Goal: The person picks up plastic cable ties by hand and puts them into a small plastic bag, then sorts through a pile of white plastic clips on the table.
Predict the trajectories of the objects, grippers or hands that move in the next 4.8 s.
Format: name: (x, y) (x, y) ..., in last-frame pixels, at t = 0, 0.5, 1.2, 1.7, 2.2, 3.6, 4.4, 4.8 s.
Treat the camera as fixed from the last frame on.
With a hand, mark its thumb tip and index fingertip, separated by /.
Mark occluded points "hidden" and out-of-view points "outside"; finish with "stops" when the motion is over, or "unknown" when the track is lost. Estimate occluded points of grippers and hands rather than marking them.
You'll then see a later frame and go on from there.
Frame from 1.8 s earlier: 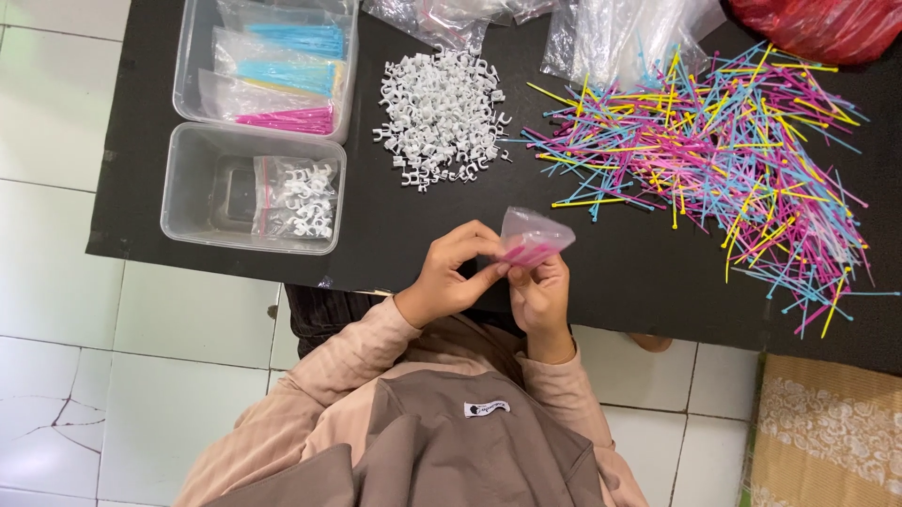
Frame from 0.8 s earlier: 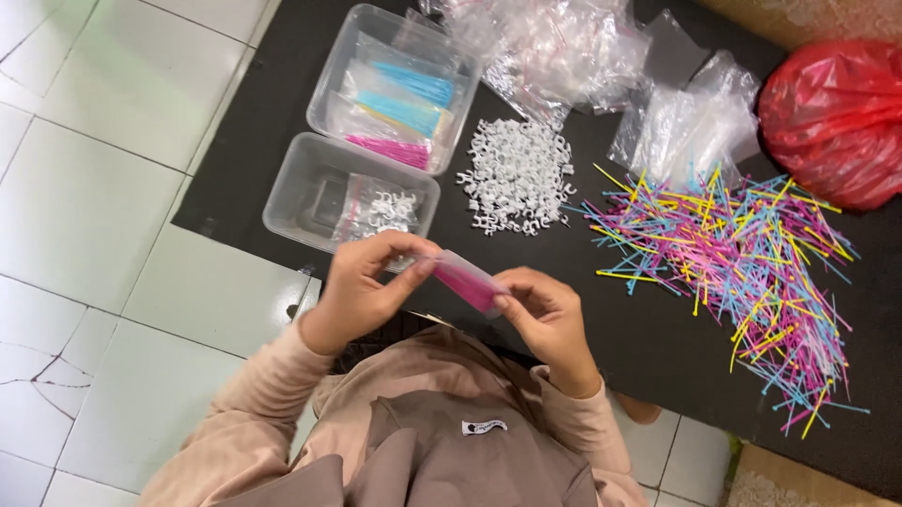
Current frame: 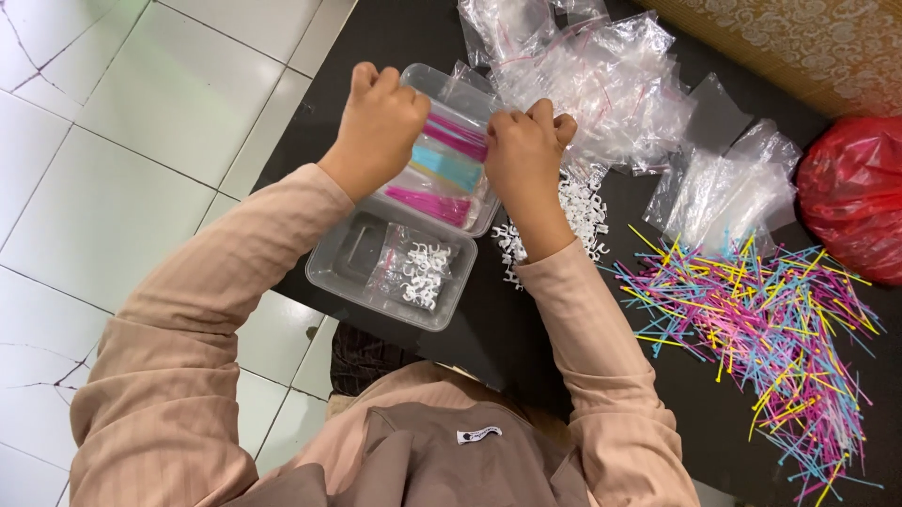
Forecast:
small plastic bag of pink cable ties: (454, 130) (453, 131) (451, 136) (464, 149) stops
white plastic clip: hidden hidden hidden hidden hidden hidden (580, 267) (571, 286)
left hand: (378, 123)/(401, 129) (430, 185)/(433, 165) (426, 183)/(439, 156) (473, 304)/(489, 268) (567, 385)/(565, 371) (531, 269)/(547, 248) (558, 283)/(568, 266) (564, 294)/(565, 289)
right hand: (501, 137)/(497, 141) (486, 152)/(471, 151) (468, 167)/(466, 147) (522, 234)/(529, 201) (581, 293)/(589, 266) (551, 267)/(543, 257) (582, 260)/(580, 255) (569, 278)/(564, 274)

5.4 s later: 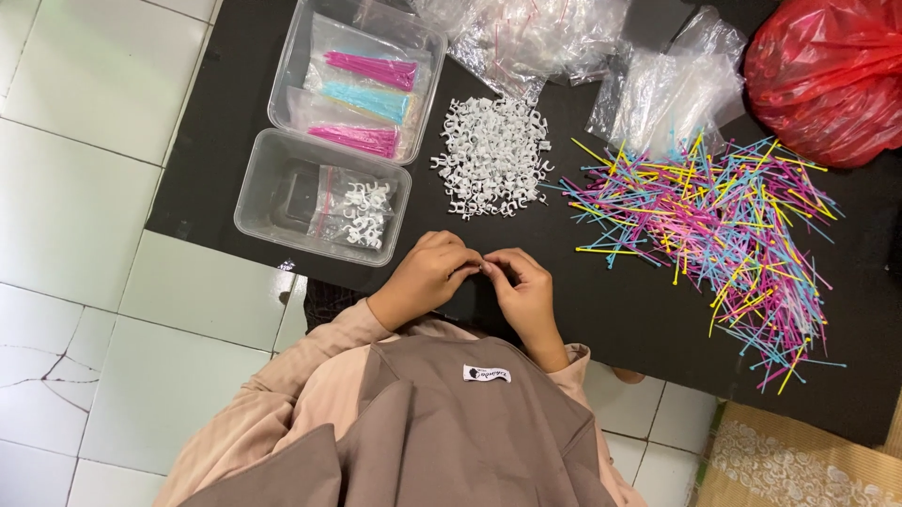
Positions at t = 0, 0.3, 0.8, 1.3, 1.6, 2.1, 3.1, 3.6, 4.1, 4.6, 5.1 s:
white plastic clip: hidden hidden hidden (466, 213) (476, 216) (493, 252) (486, 264) (481, 269) hidden hidden hidden
white plastic clip: hidden hidden hidden hidden hidden hidden hidden hidden hidden (480, 220) (489, 252)
left hand: (473, 269)/(478, 262) (466, 272)/(467, 272) (451, 223)/(462, 206) (455, 222)/(463, 208) (461, 225)/(472, 218) (476, 263)/(493, 255) (480, 266)/(483, 256) (468, 221)/(474, 212) (466, 230)/(477, 223) (475, 222)/(483, 210) (484, 258)/(492, 245)
right hand: (486, 263)/(484, 256) (483, 266)/(479, 261) (473, 244)/(470, 226) (467, 241)/(471, 210) (482, 235)/(495, 204) (484, 259)/(488, 253) (496, 262)/(489, 257) (483, 226)/(480, 211) (485, 224)/(478, 217) (476, 232)/(482, 209) (488, 251)/(492, 248)

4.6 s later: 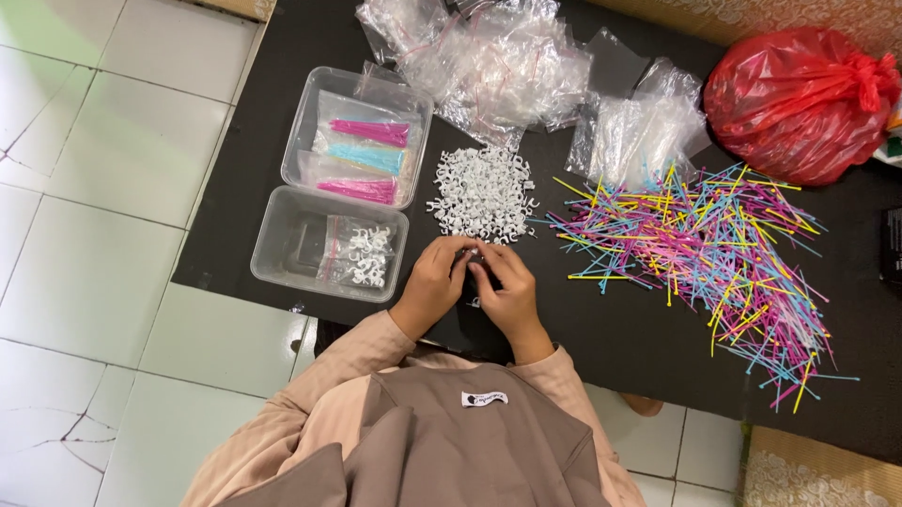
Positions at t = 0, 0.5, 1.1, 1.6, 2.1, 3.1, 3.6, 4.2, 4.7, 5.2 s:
white plastic clip: (474, 251) (484, 279) (488, 297) (493, 299) (493, 299) (493, 299) (493, 299) hidden hidden hidden
white plastic clip: hidden hidden hidden hidden hidden (511, 246) (507, 254) (499, 302) stops
left hand: (470, 254)/(475, 241) (481, 286)/(486, 273) (475, 308)/(479, 291) (496, 273)/(499, 263) (493, 243)/(498, 236) (508, 243)/(511, 235) (503, 261)/(505, 255) (475, 314)/(482, 290) (495, 298)/(496, 282) (501, 241)/(501, 235)
right hand: (471, 263)/(475, 241) (484, 280)/(488, 277) (498, 299)/(497, 289) (514, 267)/(511, 255) (505, 243)/(508, 229) (514, 240)/(514, 237) (512, 260)/(510, 253) (504, 301)/(495, 292) (510, 296)/(505, 285) (517, 241)/(512, 232)

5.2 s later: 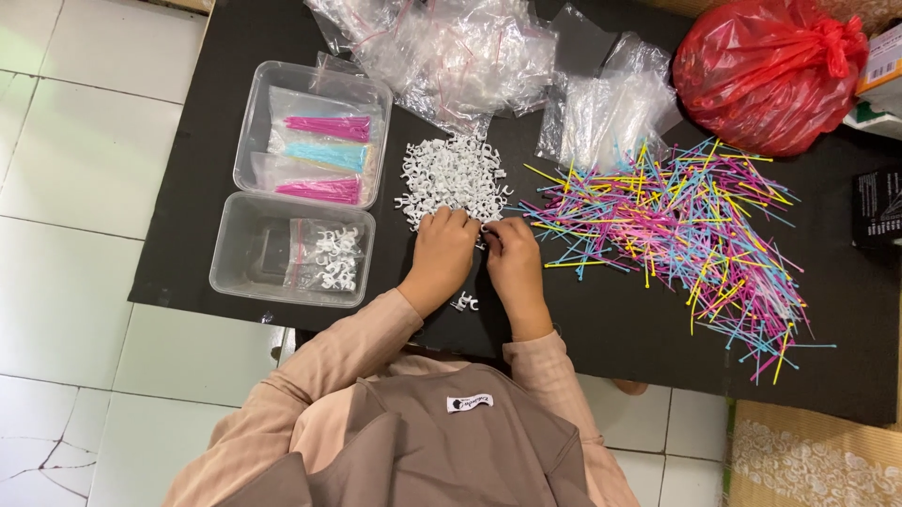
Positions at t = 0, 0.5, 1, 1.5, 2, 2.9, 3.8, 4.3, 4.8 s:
white plastic clip: (482, 231) (482, 233) (475, 290) (458, 301) (460, 304) (470, 301) (470, 301) (470, 301) hidden
white plastic clip: hidden hidden hidden hidden hidden hidden (492, 222) (500, 251) (485, 297)
left hand: (473, 237)/(473, 230) (475, 231)/(478, 226) (467, 296)/(473, 291) (447, 313)/(452, 289) (454, 315)/(459, 298) (480, 263)/(481, 251) (481, 233)/(487, 221) (493, 253)/(497, 248) (464, 296)/(470, 287)
right hand: (489, 235)/(484, 226) (487, 236)/(483, 234) (479, 291)/(474, 285) (467, 304)/(464, 295) (466, 313)/(463, 301) (502, 252)/(502, 241) (499, 221)/(498, 221) (509, 242)/(503, 248) (491, 285)/(488, 288)

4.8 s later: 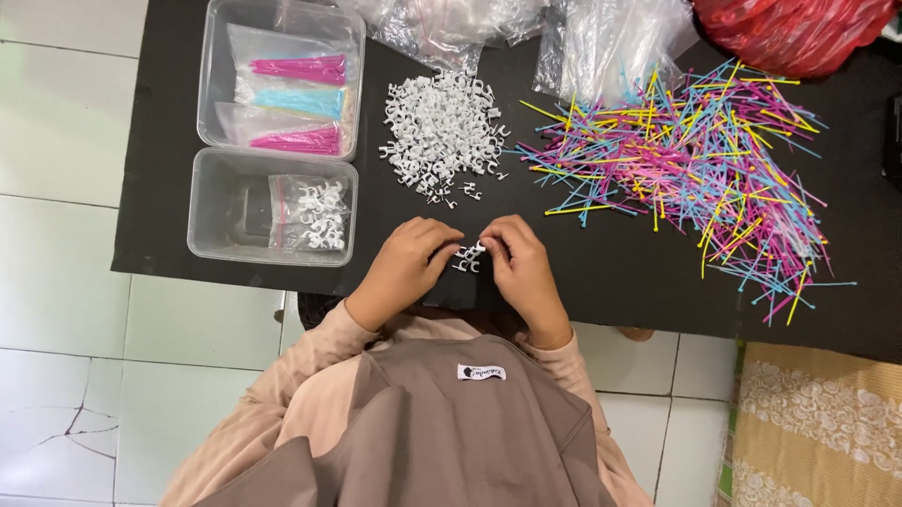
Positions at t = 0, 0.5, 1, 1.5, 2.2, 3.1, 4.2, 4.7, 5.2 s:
white plastic clip: hidden hidden hidden hidden (483, 193) (473, 254) (479, 254) (479, 254) hidden
white plastic clip: hidden hidden hidden hidden hidden hidden (476, 161) (489, 156) (478, 241)
left hand: (456, 247)/(462, 237) (455, 271)/(462, 240) (480, 243)/(482, 225) (487, 195)/(486, 181) (478, 199)/(480, 194) (460, 262)/(464, 245) (472, 191)/(475, 172) (477, 181)/(481, 149) (471, 249)/(471, 243)
right hand: (484, 235)/(482, 238) (473, 276)/(474, 241) (499, 244)/(497, 222) (493, 183)/(495, 164) (488, 192)/(479, 189) (474, 256)/(473, 243) (481, 164)/(483, 162) (494, 157)/(497, 158) (483, 235)/(478, 238)

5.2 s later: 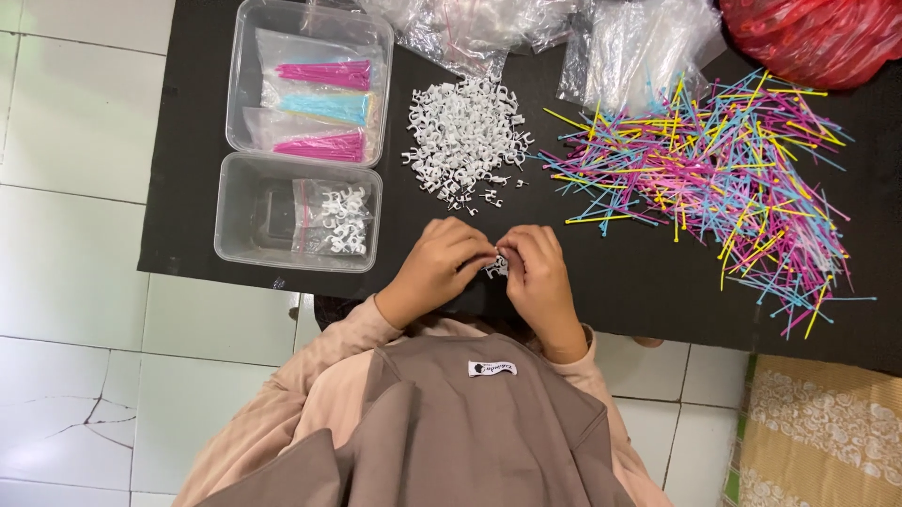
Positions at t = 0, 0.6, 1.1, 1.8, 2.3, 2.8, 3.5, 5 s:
white plastic clip: hidden hidden hidden (518, 178) (527, 167) (522, 173) (508, 250) (502, 248)
left hand: (492, 260)/(493, 254) (483, 273)/(490, 245) (502, 256)/(505, 231) (507, 200)/(508, 178) (518, 198)/(522, 170) (504, 196)/(510, 180) (504, 256)/(504, 247) (489, 203)/(493, 178)
right hand: (505, 246)/(499, 249) (499, 281)/(513, 245) (523, 244)/(523, 223) (525, 178)/(521, 170) (531, 175)/(533, 174) (526, 178)/(528, 164) (512, 253)/(510, 242) (502, 178)/(501, 164)

